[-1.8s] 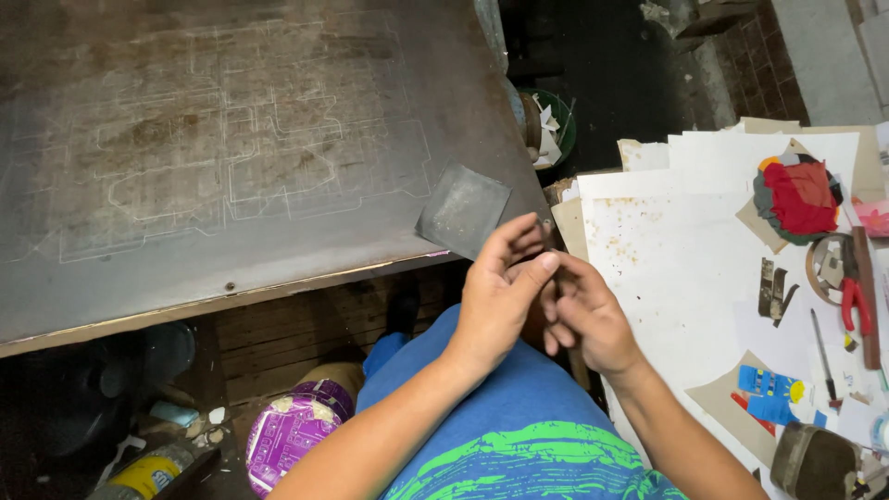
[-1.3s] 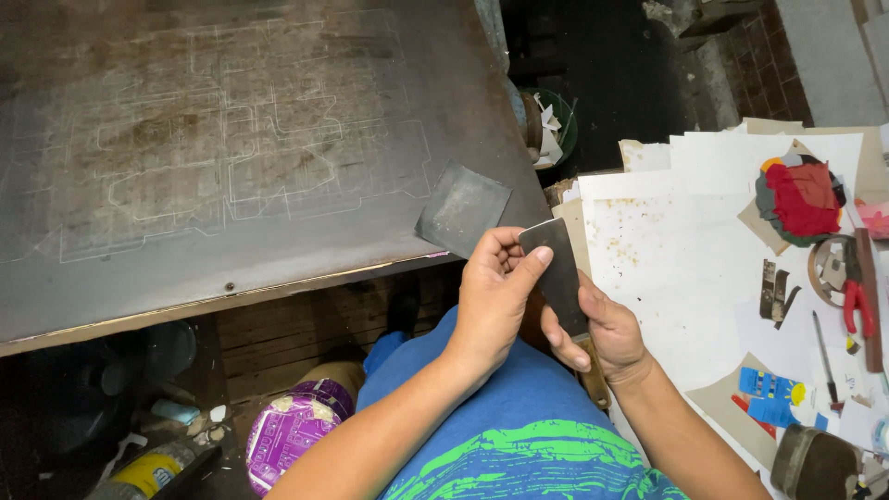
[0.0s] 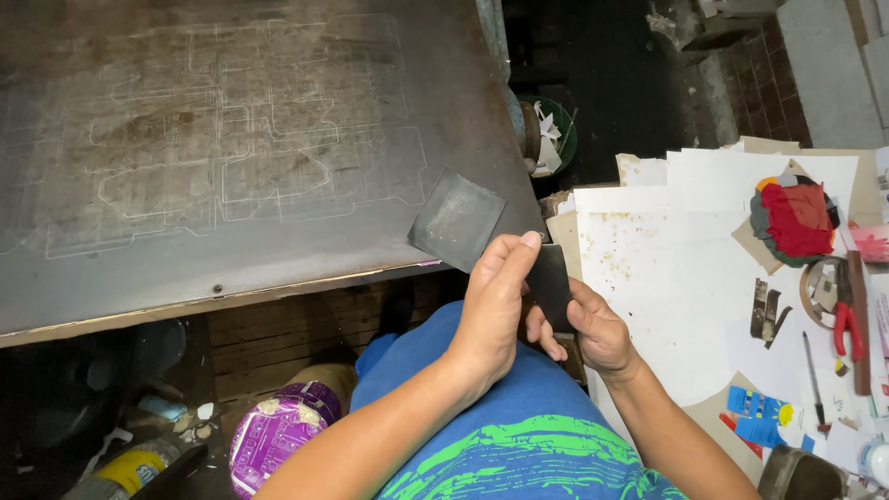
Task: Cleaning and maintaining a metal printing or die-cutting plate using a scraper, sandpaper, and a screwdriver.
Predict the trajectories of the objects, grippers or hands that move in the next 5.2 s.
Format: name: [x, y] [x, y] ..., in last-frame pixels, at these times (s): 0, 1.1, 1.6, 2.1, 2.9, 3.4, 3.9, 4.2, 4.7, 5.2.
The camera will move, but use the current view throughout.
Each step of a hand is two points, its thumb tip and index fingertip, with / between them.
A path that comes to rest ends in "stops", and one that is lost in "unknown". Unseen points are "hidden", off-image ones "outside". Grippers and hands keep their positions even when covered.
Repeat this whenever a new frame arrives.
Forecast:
metal scraper with wooden handle: [553, 294] [507, 246] [507, 242] [506, 239] [517, 225] [514, 253] [507, 251] [509, 251] [582, 268] [588, 292]
grey sandpaper with yellow backing: [456, 221] [462, 212] [466, 213] [468, 211] [466, 215] [476, 223] [471, 214] [473, 216] stops
left hand: [530, 237]/[537, 260] [475, 276]/[463, 245] [464, 270]/[462, 249] [461, 265]/[461, 250] [465, 271]/[465, 252] [466, 269]/[465, 251] [467, 266]/[466, 252] [468, 268]/[467, 253] [463, 276]/[467, 243] [527, 264]/[518, 230]
right hand: [576, 301]/[534, 280] [517, 266]/[500, 237] [522, 255]/[506, 229] [523, 258]/[509, 232] [535, 244]/[520, 221] [534, 256]/[521, 234] [530, 259]/[515, 235] [531, 259]/[517, 234] [595, 250]/[561, 261] [614, 274]/[569, 293]

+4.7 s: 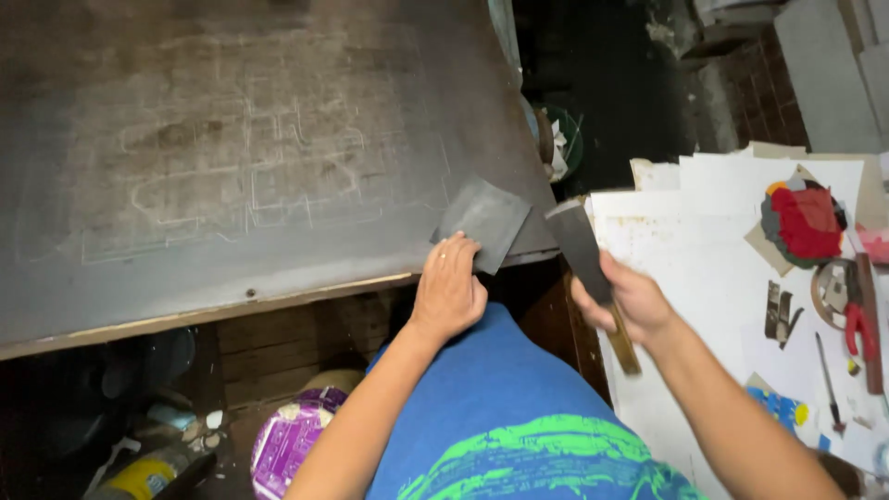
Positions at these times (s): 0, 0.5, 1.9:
metal scraper with wooden handle: [590, 271] [597, 294] [587, 302]
left hand: [472, 280]/[476, 247] [536, 266]/[527, 233] [589, 256]/[586, 272]
right hand: [603, 253]/[569, 264] [623, 276]/[579, 295] [611, 311]/[560, 309]

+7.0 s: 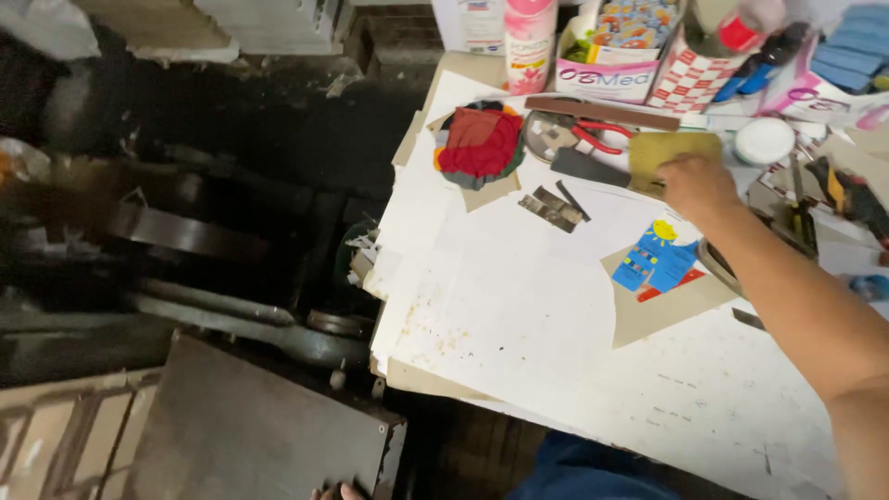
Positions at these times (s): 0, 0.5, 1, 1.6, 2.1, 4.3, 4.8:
grey sandpaper with yellow backing: [672, 158] hidden hidden hidden [722, 126] stops
black and yellow screwdriver: [804, 219] [804, 219] [804, 219] [804, 219] [804, 219] [804, 219] [883, 157]

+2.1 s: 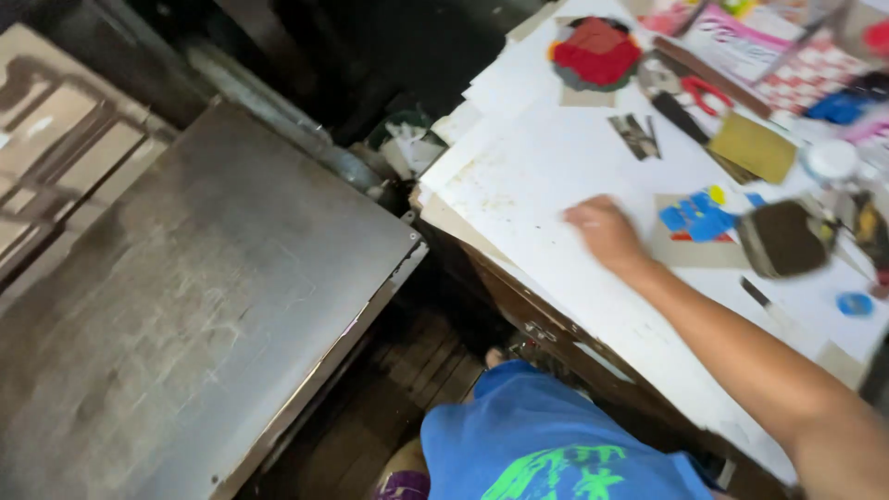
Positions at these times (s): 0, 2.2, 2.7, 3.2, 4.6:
black and yellow screwdriver: [828, 229] [828, 229] outside hidden [419, 198]
right hand: [567, 221]/[562, 221] [777, 250]/[769, 242] [872, 261]/outside [851, 240]/[858, 241] [409, 203]/[408, 188]

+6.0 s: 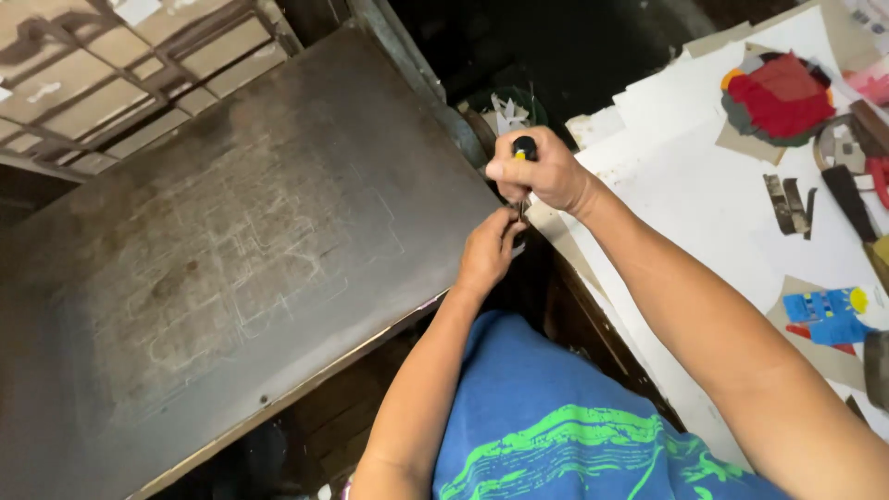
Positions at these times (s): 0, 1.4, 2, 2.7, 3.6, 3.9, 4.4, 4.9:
black and yellow screwdriver: [522, 160] [527, 157] [538, 148] [552, 153] [545, 145] [545, 147] [605, 145] [703, 208]
left hand: [519, 222]/[517, 215] [515, 219]/[511, 217] [520, 215]/[515, 202] [528, 208]/[525, 199] [527, 205]/[518, 199] [526, 205]/[520, 200] [517, 224]/[522, 211] [516, 229]/[520, 221]
right hand: [491, 163]/[518, 176] [487, 168]/[514, 133] [513, 161]/[514, 141] [501, 163]/[524, 124] [507, 165]/[517, 119] [507, 174]/[513, 134] [553, 164]/[554, 139] [648, 199]/[653, 192]

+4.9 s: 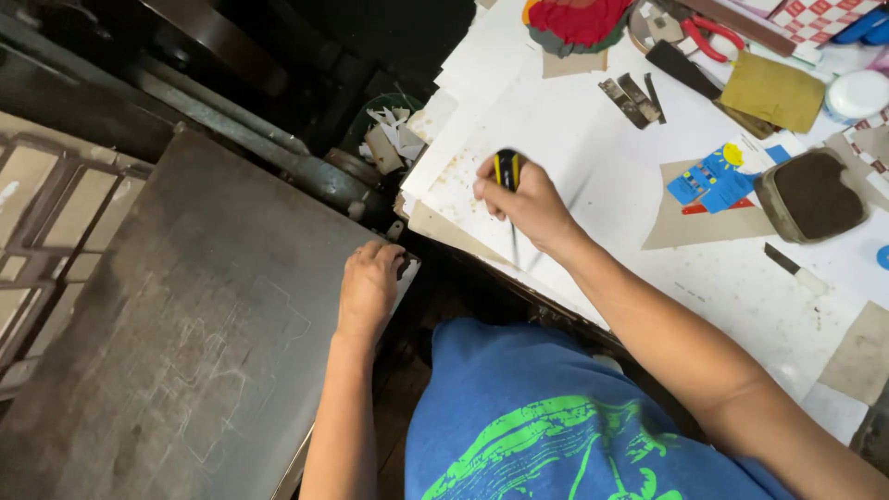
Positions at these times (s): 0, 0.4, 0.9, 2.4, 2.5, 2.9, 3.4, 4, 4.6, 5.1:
black and yellow screwdriver: [508, 181] [473, 218] [440, 232] hidden [279, 315] outside outside outside outside outside
left hand: [399, 260]/[400, 251] [396, 255]/[390, 254] [413, 258]/[415, 252] [272, 444]/[244, 444] [240, 486]/[203, 487] outside outside outside outside outside
right hand: [481, 184]/[484, 174] [456, 234]/[454, 223] [424, 252]/[430, 253] unknown

